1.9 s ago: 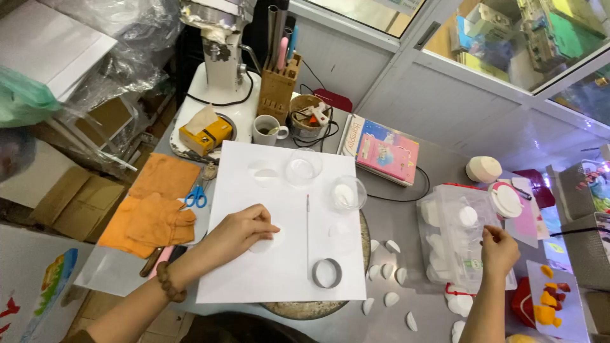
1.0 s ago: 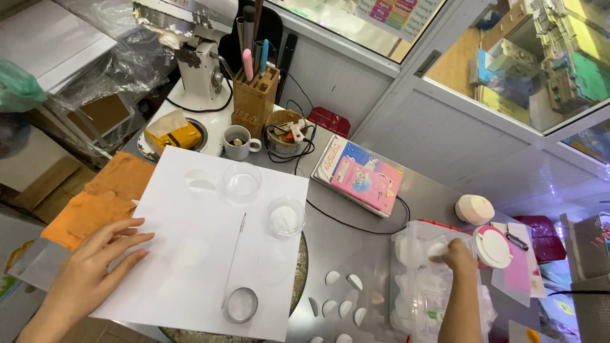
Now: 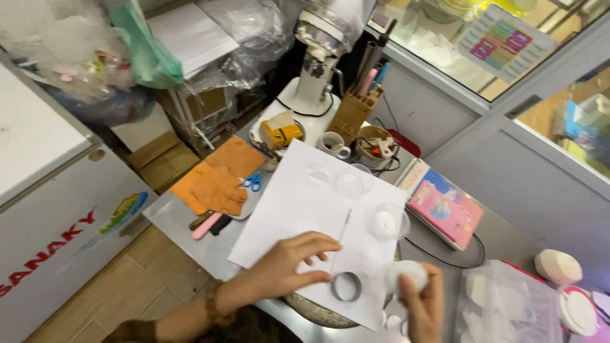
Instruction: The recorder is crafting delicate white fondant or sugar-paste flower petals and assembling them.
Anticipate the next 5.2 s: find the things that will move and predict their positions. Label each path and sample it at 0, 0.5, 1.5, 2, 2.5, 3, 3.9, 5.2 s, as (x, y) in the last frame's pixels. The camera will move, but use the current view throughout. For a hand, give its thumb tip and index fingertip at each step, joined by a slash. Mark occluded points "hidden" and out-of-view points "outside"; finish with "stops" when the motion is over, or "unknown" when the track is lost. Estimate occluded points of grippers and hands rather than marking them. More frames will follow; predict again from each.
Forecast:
white fondant disc petal: (405, 276) (398, 305) (386, 272) (361, 243) (364, 247) (368, 244) (400, 305) (401, 271)
left hand: (324, 277)/(334, 248) (354, 247)/(356, 236) (366, 243)/(371, 242) outside (363, 256)/(366, 245) (364, 260)/(369, 238) (383, 320)/(375, 296) (385, 287)/(403, 254)
right hand: (411, 278)/(418, 267) (395, 294)/(405, 285) (395, 274)/(400, 269) unknown

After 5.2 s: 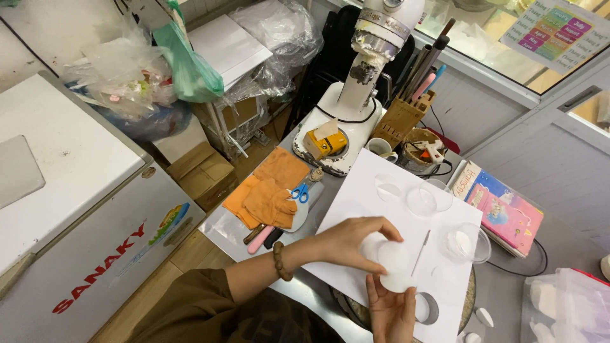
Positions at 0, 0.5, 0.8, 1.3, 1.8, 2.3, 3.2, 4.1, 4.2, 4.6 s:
white fondant disc petal: (394, 257) (396, 285) (395, 286) (402, 277) (405, 287) (390, 287) (380, 291) (381, 298) (383, 300) (380, 302)
left hand: (380, 275)/(395, 241) (386, 300)/(389, 277) (383, 304)/(381, 284) (391, 282)/(404, 263) (395, 283)/(404, 275) (389, 289)/(382, 280) (374, 288)/(360, 281) (374, 292)/(366, 285) (371, 295)/(360, 287) (368, 301)/(354, 292)
right hand: (412, 285)/(397, 264) (406, 291)/(402, 281) (393, 292)/(398, 287) (395, 291)/(402, 281) (399, 291)/(399, 289) (384, 284)/(389, 287) (380, 297)/(379, 291) (399, 296)/(395, 294) (402, 298)/(399, 296) (385, 302)/(382, 298)

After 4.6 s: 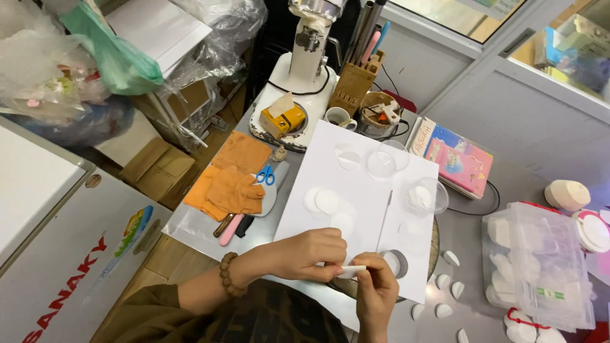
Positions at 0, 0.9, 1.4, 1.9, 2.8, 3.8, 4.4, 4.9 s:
white fondant disc petal: (351, 272) (357, 274) (362, 256) (356, 258) (347, 163) stops
white fondant disc petal: (326, 200) (326, 200) (326, 200) (326, 200) (326, 200) (325, 203) (354, 255) (363, 263)
left hand: (340, 273)/(325, 266) (346, 267)/(351, 270) (349, 278)/(352, 261) (345, 274)/(356, 243) (338, 171)/(364, 156) (325, 221)/(341, 189) (345, 271)/(344, 250) (317, 220)/(323, 190)
right hand: (360, 267)/(356, 264) (365, 270)/(368, 261) (375, 260)/(381, 250) (372, 261)/(376, 250) (360, 254)/(365, 245) (359, 257)/(359, 252) (369, 257)/(359, 232) (373, 263)/(369, 259)

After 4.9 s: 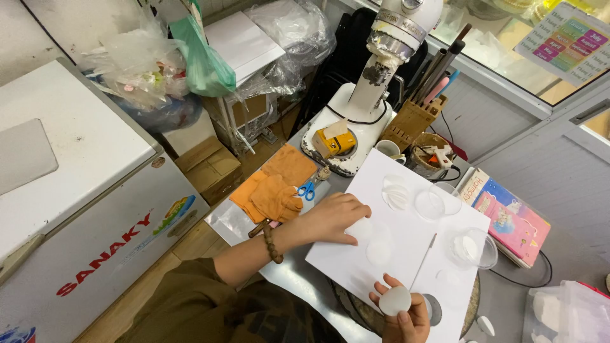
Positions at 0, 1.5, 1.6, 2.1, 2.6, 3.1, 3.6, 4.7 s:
white fondant disc petal: (395, 301) (413, 314) (414, 316) (395, 294) (395, 291) (397, 300) (393, 299) (398, 289)
left hand: (356, 245)/(368, 218) (397, 329)/(409, 302) (399, 327)/(410, 302) (392, 312)/(413, 283) (387, 301)/(416, 279) (382, 320)/(393, 296) (382, 315)/(386, 293) (388, 305)/(389, 283)
right hand: (404, 305)/(400, 300) (434, 326)/(407, 286) (440, 331)/(408, 292) (407, 312)/(401, 294) (403, 299)/(424, 292) (392, 309)/(394, 295) (394, 307)/(394, 297) (412, 304)/(406, 292)

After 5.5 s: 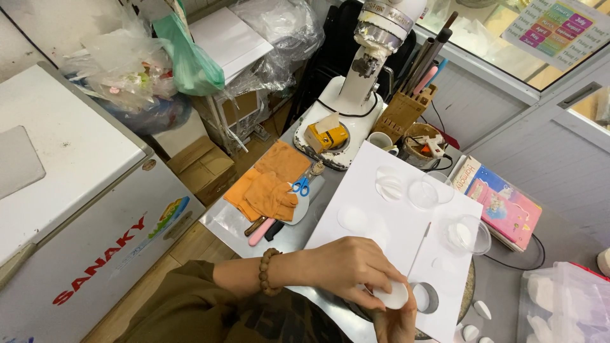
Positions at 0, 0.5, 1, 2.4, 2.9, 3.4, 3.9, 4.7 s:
white fondant disc petal: (392, 295) (399, 291) (394, 282) (379, 275) (383, 276) (384, 274) (383, 277) (375, 280)
left hand: (382, 306)/(378, 292) (392, 287)/(403, 274) (388, 275)/(393, 257) (380, 280)/(376, 271) (383, 283)/(381, 273) (386, 277)/(381, 270) (378, 272)/(381, 269) (373, 275)/(371, 270)
right hand: (410, 298)/(387, 271) (413, 291)/(390, 282) (410, 284)/(393, 283) (376, 278)/(379, 280) (385, 279)/(390, 279) (392, 279)/(395, 277) (385, 275)/(391, 275) (371, 280)/(379, 275)

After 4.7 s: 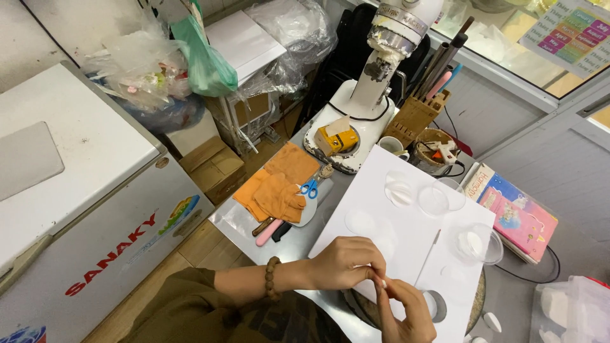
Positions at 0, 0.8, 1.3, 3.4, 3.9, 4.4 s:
white fondant disc petal: (382, 283) (393, 296) (395, 295) (374, 201) stops
white fondant disc petal: (358, 222) (358, 222) (358, 222) (358, 222) (369, 234) (366, 234)
left hand: (380, 278)/(378, 273) (386, 288)/(388, 286) (381, 281)/(386, 281) (356, 221)/(349, 204) (369, 256)/(376, 225) (367, 256)/(379, 222)
right hand: (377, 283)/(386, 279) (391, 295)/(397, 293) (389, 295)/(396, 293) unknown

